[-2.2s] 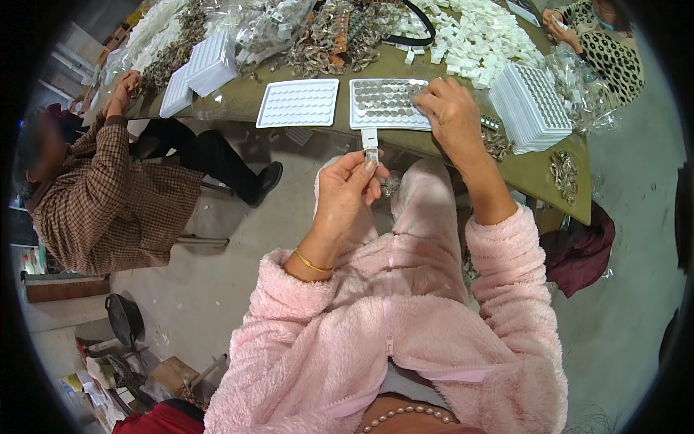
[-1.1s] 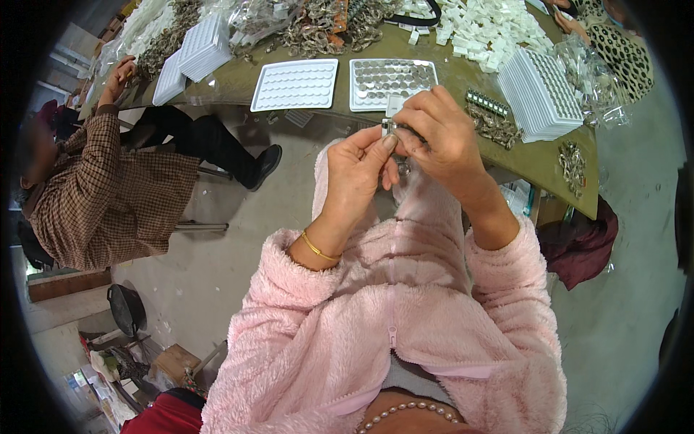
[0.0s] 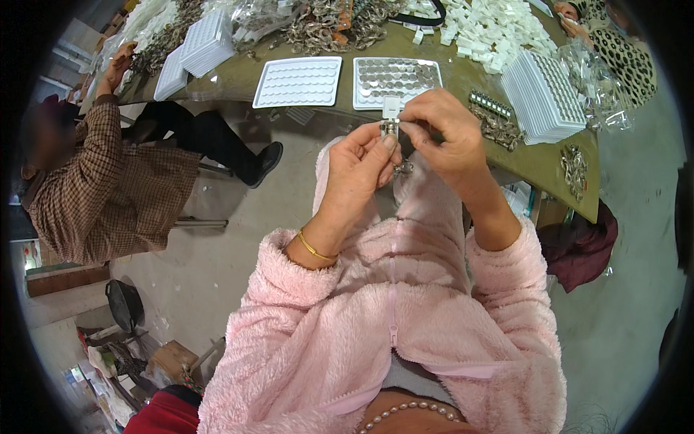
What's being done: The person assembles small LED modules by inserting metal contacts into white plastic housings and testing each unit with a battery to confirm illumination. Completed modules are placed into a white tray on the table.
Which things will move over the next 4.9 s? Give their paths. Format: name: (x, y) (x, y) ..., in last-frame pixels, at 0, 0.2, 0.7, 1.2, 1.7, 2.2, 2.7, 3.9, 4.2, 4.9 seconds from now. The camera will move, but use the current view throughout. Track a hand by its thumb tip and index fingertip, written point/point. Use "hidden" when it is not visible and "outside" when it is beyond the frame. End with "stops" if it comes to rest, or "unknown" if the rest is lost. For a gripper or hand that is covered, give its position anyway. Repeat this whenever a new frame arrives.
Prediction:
white LED module with coiled light string: (390, 120) (394, 123) (414, 145) (423, 158) (421, 164) (418, 159) (413, 159) (418, 157) (416, 149) (428, 126)
left hand: (391, 138)/(399, 131) (398, 143)/(405, 134) (407, 162)/(415, 156) (409, 157)/(422, 161) (404, 158)/(423, 159) (407, 160)/(415, 159) (406, 158)/(413, 161) (408, 157)/(416, 159) (405, 147)/(413, 150) (420, 127)/(431, 115)
right hand: (410, 125)/(409, 117) (408, 131)/(409, 124) (425, 132)/(422, 128) (421, 169)/(418, 141) (419, 167)/(422, 147) (465, 109)/(466, 100) (461, 106)/(447, 92) (456, 114)/(459, 113) (456, 102)/(461, 101) (464, 103)/(459, 88)

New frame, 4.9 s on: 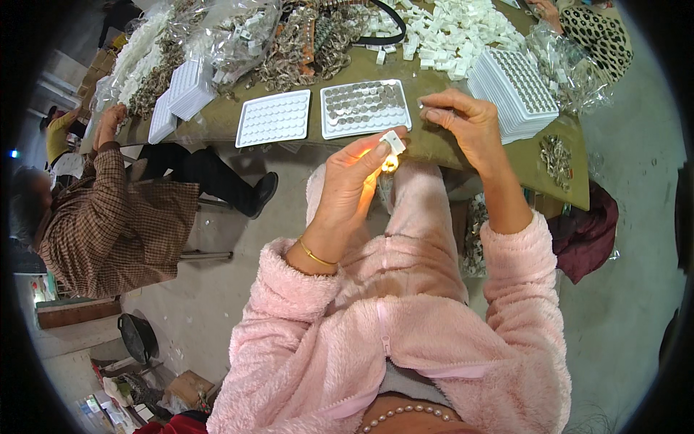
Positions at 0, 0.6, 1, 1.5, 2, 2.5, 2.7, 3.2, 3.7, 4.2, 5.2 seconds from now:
white LED module with coiled light string: (393, 144) (416, 131) (434, 121) (423, 122) (415, 127) (420, 130) (418, 133) (411, 140) (388, 130) (388, 133) (376, 124)
left hand: (383, 146)/(396, 132) (413, 136)/(412, 125) (432, 125)/(434, 106) (419, 119)/(428, 124) (408, 124)/(420, 129) (411, 127)/(423, 132) (413, 130)/(423, 134) (405, 140)/(415, 143) (375, 128)/(393, 121) (384, 115)/(388, 110) (380, 100)/(393, 102)
right hand: (429, 114)/(422, 101) (425, 120)/(419, 109) (437, 110)/(432, 102) (432, 120)/(435, 115) (430, 126)/(429, 117) (432, 124)/(435, 119) (431, 131)/(432, 128) (423, 142)/(425, 136) (439, 138)/(434, 128) (427, 100)/(426, 88) (427, 120)/(424, 115)

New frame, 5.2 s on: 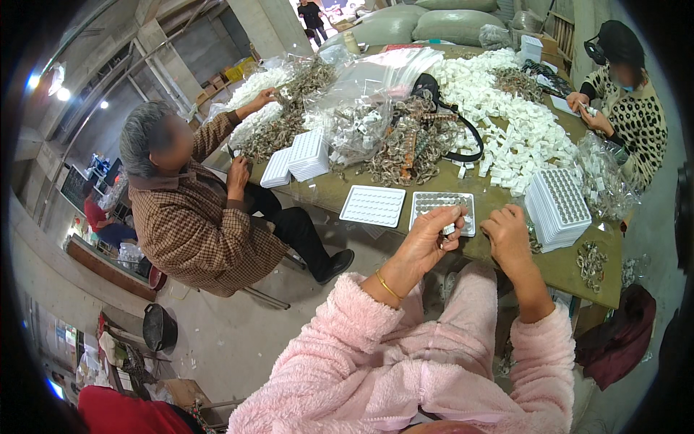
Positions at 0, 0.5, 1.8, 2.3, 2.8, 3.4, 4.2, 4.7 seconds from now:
white hinged plastic housing: (462, 173) (462, 173) (462, 173) (466, 168) (487, 205) (468, 241) (467, 251) (464, 238)
green circuit board strip with LED wire bundles: (513, 226) (513, 226) (510, 220) (505, 219) (496, 229) (486, 259) (476, 271) (473, 259)
left hand: (455, 210)/(464, 212) (458, 219)/(464, 213) (497, 227)/(497, 222) (465, 172)/(451, 166) (482, 207)/(485, 207) (463, 245)/(470, 243) (463, 262)/(465, 254) (459, 240)/(462, 238)
right hand: (488, 229)/(487, 225) (517, 223)/(515, 219) (507, 214)/(506, 198) (501, 211)/(500, 200) (495, 221)/(494, 208) (481, 253)/(484, 242) (476, 266)/(476, 253) (480, 249)/(481, 241)

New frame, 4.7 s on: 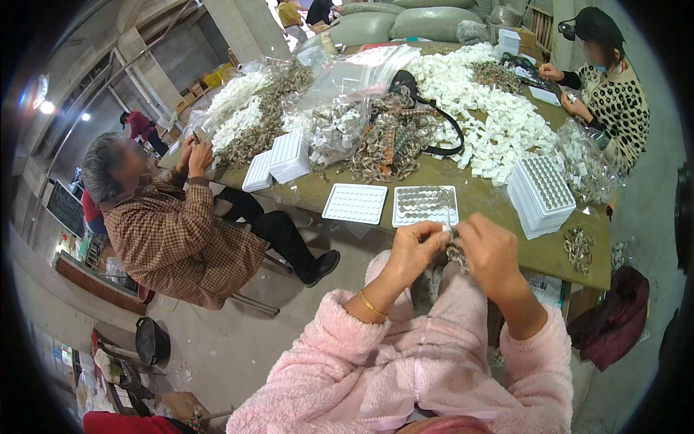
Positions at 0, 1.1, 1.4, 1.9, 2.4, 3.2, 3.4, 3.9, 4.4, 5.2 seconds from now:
white hinged plastic housing: (448, 230) (424, 235) (422, 236) (430, 240) (427, 243) (426, 248) (425, 238) (425, 243) (420, 244) (396, 226)
green circuit board strip with LED wire bundles: (459, 250) (490, 216) stops
small circuit board with coiled LED wire: hidden (460, 248) (462, 256) (471, 257) (472, 261) (465, 248) (457, 244) (430, 267) (424, 269) (410, 264)
left hand: (443, 232)/(446, 230) (429, 245)/(433, 236) (427, 243)/(432, 236) (436, 249)/(441, 238) (433, 253)/(434, 239) (431, 255)/(431, 237) (426, 249)/(439, 235) (421, 257)/(433, 245) (418, 259)/(427, 248) (401, 239)/(408, 239)
right hand: (465, 239)/(466, 231) (440, 249)/(444, 245) (442, 252)/(444, 247) (453, 257)/(454, 253) (454, 257)/(458, 252) (449, 250)/(450, 249) (440, 249)/(444, 238) (432, 265)/(434, 253) (423, 264)/(425, 258) (432, 214)/(430, 208)

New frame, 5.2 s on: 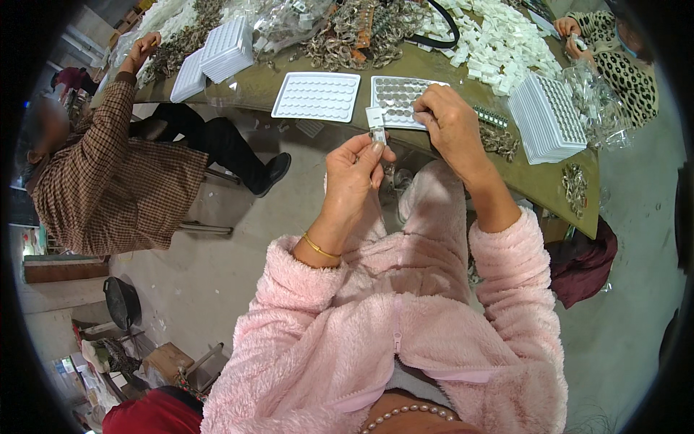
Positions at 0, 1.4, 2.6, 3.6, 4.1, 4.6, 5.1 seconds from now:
white hinged plastic housing: (376, 126) (385, 127) (396, 130) (426, 162) (417, 156) stops
small circuit board with coiled LED wire: (390, 176) (390, 178) (400, 179) (421, 201) (411, 182) (409, 186) (406, 188)
left hand: (379, 142)/(388, 143) (385, 137)/(391, 142) (399, 144)/(403, 138) (418, 160)/(431, 166) (402, 155)/(416, 163) stops
right hand: (419, 115)/(417, 107) (413, 114)/(409, 109) (411, 142)/(405, 135) (425, 166)/(426, 145) (445, 150)/(444, 134) (475, 126)/(466, 112) (470, 162)/(468, 138)

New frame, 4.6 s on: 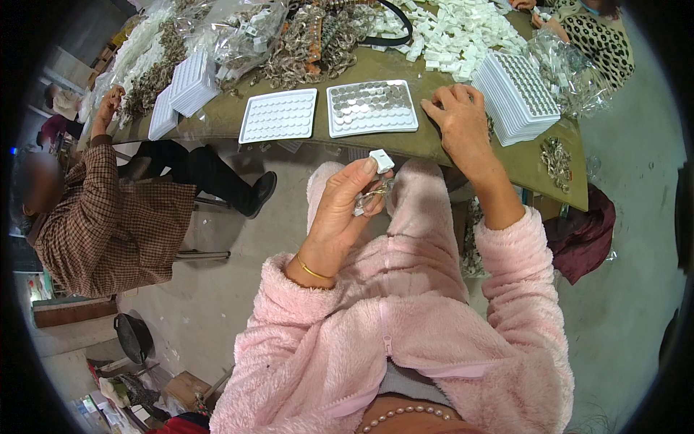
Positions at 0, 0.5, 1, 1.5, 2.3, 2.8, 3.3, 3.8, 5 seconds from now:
white hinged plastic housing: (382, 162) (385, 161) (390, 164) (397, 171) (401, 153) (402, 152) (388, 153) (397, 175) (402, 191)
left hand: (365, 165)/(381, 166) (369, 162)/(384, 165) (378, 165)/(390, 168) (389, 174)/(396, 173) (392, 156)/(403, 151) (395, 156)/(406, 151) (378, 157)/(389, 141) (391, 182)/(399, 157) (392, 192)/(402, 177)
right hand: (441, 117)/(429, 105) (439, 155)/(433, 132) (432, 166)/(430, 147) (438, 141)/(438, 135) (443, 123)/(437, 112) (438, 125)/(436, 122) (424, 139)/(415, 132) (424, 142)/(433, 133) (418, 177)/(425, 175)

